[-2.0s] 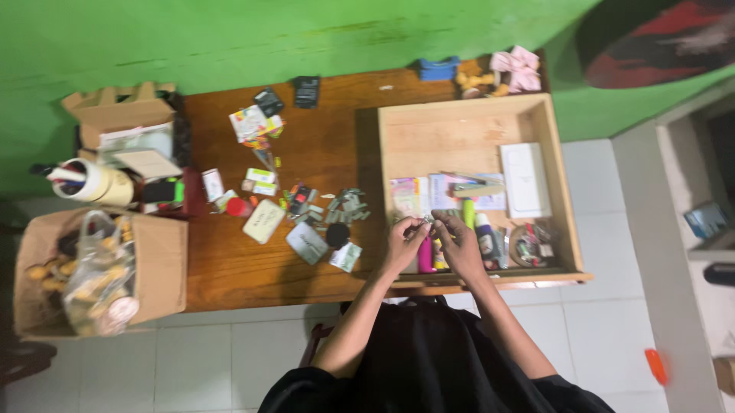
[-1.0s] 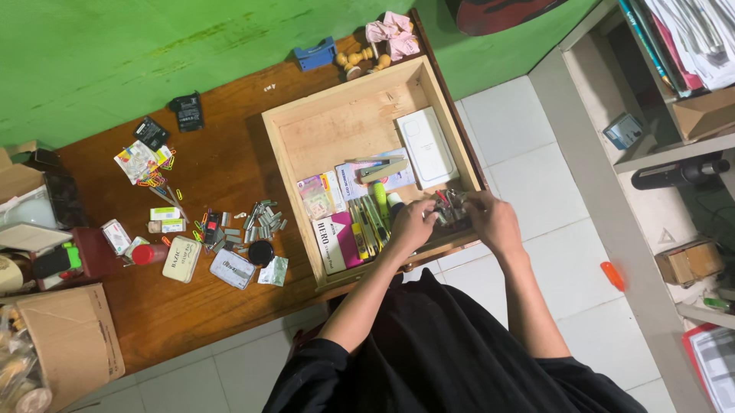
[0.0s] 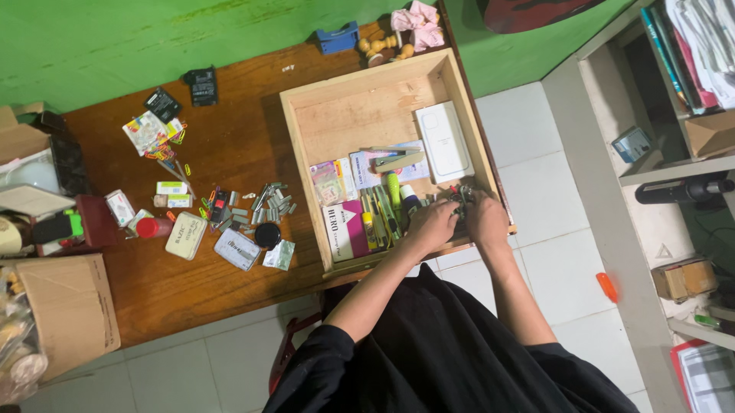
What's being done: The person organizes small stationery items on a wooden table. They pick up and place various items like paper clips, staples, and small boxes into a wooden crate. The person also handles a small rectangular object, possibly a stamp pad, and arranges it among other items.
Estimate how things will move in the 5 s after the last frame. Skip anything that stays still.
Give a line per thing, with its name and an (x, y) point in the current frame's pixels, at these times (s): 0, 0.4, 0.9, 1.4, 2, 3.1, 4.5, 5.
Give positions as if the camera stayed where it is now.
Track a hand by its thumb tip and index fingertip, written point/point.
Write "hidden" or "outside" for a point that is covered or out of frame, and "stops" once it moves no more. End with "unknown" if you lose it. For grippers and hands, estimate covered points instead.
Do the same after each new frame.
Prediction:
small teal and silver clipper: hidden hidden hidden hidden hidden hidden (253, 219) (312, 210)
left hand: (457, 216)/(458, 205) (450, 220)/(451, 207) (380, 210)/(380, 203) (267, 227)/(269, 222) (202, 240)/(204, 235) (219, 253)/(214, 246) (227, 229)/(236, 229) (299, 218)/(302, 219)
right hand: (470, 203)/(472, 194) (465, 203)/(468, 190) (389, 206)/(394, 197) (280, 233)/(285, 220) (245, 246)/(250, 225) (229, 207)/(244, 195) (223, 237)/(225, 227) (289, 233)/(297, 223)

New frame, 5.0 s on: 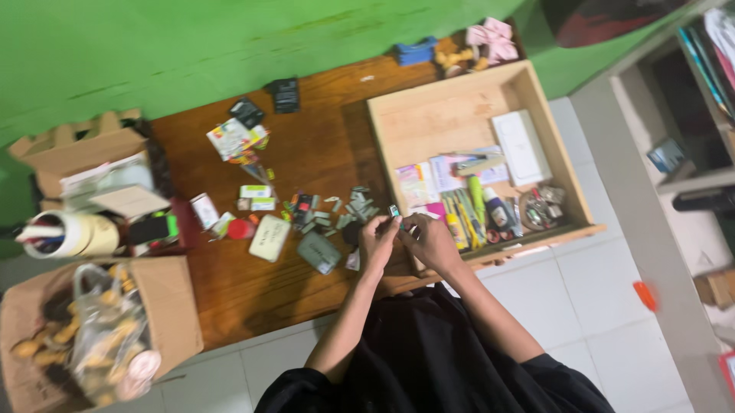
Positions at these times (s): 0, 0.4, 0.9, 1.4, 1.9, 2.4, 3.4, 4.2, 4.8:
small teal and silver clipper: (395, 213) (448, 198) (509, 181) (496, 186) (504, 186) stops
round black tin: (351, 233) (351, 233) (351, 233) (351, 233) (351, 233) (351, 233) (352, 236) (367, 218) (357, 227)
left hand: (398, 220)/(397, 222) (469, 226)/(464, 221) (498, 220)/(489, 210) (513, 221)/(495, 209) (481, 210)/(474, 204) (380, 230)/(376, 228) (323, 254)/(318, 249) (298, 263)/(294, 261) (304, 266)/(296, 262)
right hand: (399, 233)/(405, 224) (482, 221)/(482, 213) (503, 186)/(519, 188) (506, 193)/(514, 192) (487, 195)/(489, 197) (385, 227)/(382, 222) (335, 252)/(345, 224) (364, 219)/(370, 212) (358, 232)/(359, 225)

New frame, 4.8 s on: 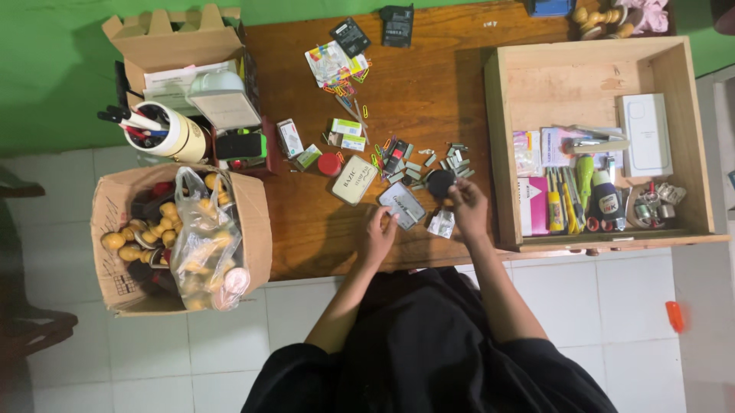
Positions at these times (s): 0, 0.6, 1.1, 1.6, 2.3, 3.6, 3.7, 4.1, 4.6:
round black tin: (441, 184) (441, 197) (483, 193) (533, 200) (541, 161) stops
left hand: (398, 215)/(389, 210) (452, 197)/(450, 189) (488, 194)/(492, 193) (551, 200)/(549, 197) (566, 194)/(558, 184) (414, 199)/(411, 197) (405, 203)/(401, 201) (393, 202)/(390, 201) (391, 202)/(388, 201)
right hand: (452, 188)/(453, 180) (463, 213)/(467, 198) (500, 210)/(519, 186) (568, 214)/(583, 185) (564, 173)/(578, 157) (442, 204)/(444, 189) (437, 207)/(442, 183) (429, 197)/(433, 183) (429, 221)/(430, 202)

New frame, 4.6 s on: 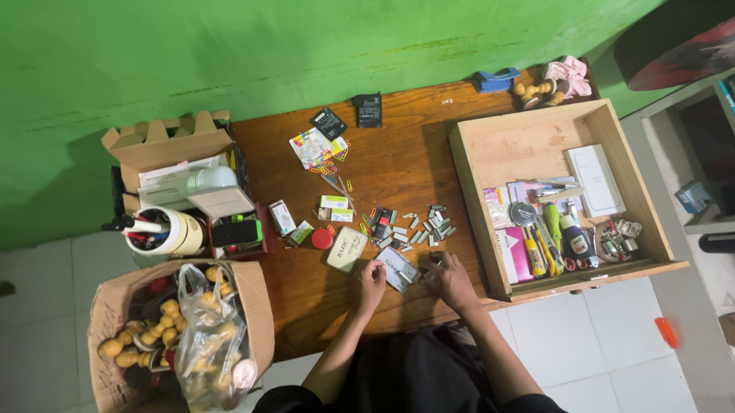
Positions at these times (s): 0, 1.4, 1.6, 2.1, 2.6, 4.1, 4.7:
small green-white plastic packet: (432, 275) (442, 254) (444, 254) (442, 254) (444, 253) (438, 252) (438, 252)
open green-white staple box: (338, 215) (338, 215) (338, 215) (338, 215) (338, 215) (338, 215) (356, 210)
left hand: (384, 266)/(381, 264) (405, 277)/(396, 273) (403, 274)/(394, 273) (409, 273)/(400, 271) (408, 272)/(398, 269) (383, 267)/(378, 263) (377, 269)/(372, 266)
right hand: (424, 283)/(423, 263) (457, 251)/(457, 239) (461, 256)/(462, 240) (460, 257)/(463, 239) (461, 250)/(465, 237) (372, 220)/(372, 211) (360, 229)/(363, 218)

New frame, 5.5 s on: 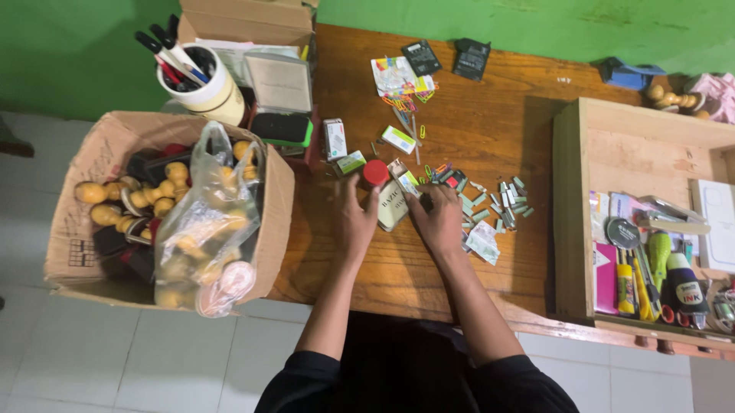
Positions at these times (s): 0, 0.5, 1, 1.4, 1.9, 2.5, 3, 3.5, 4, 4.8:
grey-blue stamp pad tin: (433, 241) (433, 241) (433, 241) (433, 241) (433, 241) (433, 241) (433, 241) (433, 241) (429, 229) (447, 239)
small red-lidded jar: (376, 174) (383, 169) (383, 160) stops
white staple box: (334, 139) (334, 139) (334, 139) (334, 139) (334, 139) (334, 139) (334, 139) (327, 136) (338, 147) (339, 163)
small green staple box: (350, 163) (350, 163) (350, 163) (350, 163) (350, 163) (350, 163) (350, 163) (342, 157) (356, 166) (364, 169)
open green-white staple box: (405, 180) (408, 179) (410, 182) (410, 174) (400, 167) (412, 161) stops
left hand: (377, 188)/(356, 173) (393, 193)/(368, 171) (408, 224)/(388, 199) (387, 229)/(370, 206) (385, 228)/(366, 205) (381, 216)/(366, 193) (377, 210)/(361, 193) (341, 161)/(330, 148) (355, 174)/(346, 165) (356, 177)/(337, 168)
right hand: (408, 196)/(420, 189) (406, 195)/(420, 187) (409, 200)/(423, 190) (413, 189)/(423, 180) (402, 182)/(412, 173) (426, 197)/(427, 190) (463, 210)/(466, 202) (457, 206)/(461, 201) (430, 206)/(432, 204) (384, 228)/(383, 218)

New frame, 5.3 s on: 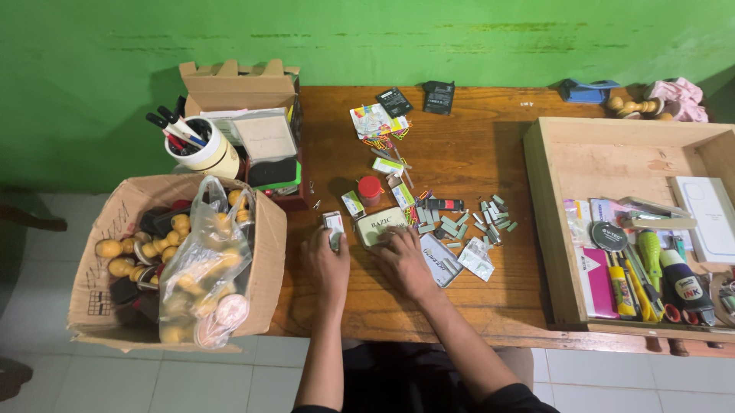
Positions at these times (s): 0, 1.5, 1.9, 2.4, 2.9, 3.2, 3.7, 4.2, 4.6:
small green-white plastic packet: (477, 259) (486, 264) (459, 251) (445, 240) (431, 238) (443, 248) (438, 252) stops
grey-blue stamp pad tin: (440, 260) (432, 256) (408, 244) stops
white staple box: (333, 227) (368, 250) (397, 258) (410, 252) (413, 251) (408, 244) (408, 244) (435, 265) (414, 269)
left hand: (343, 235)/(332, 233) (373, 262)/(359, 243) (397, 272)/(390, 251) (411, 266)/(403, 246) (415, 265)/(405, 243) (411, 258)/(403, 239) (410, 257)/(400, 241) (432, 281)/(432, 259) (412, 285)/(407, 264)
right hand: (375, 261)/(373, 249) (434, 267)/(441, 260) (410, 263)/(414, 256) (433, 256)/(441, 242) (420, 269)/(421, 259) (440, 263)/(443, 255) (446, 264)/(447, 245) (454, 260)/(457, 253) (474, 245)/(483, 249)

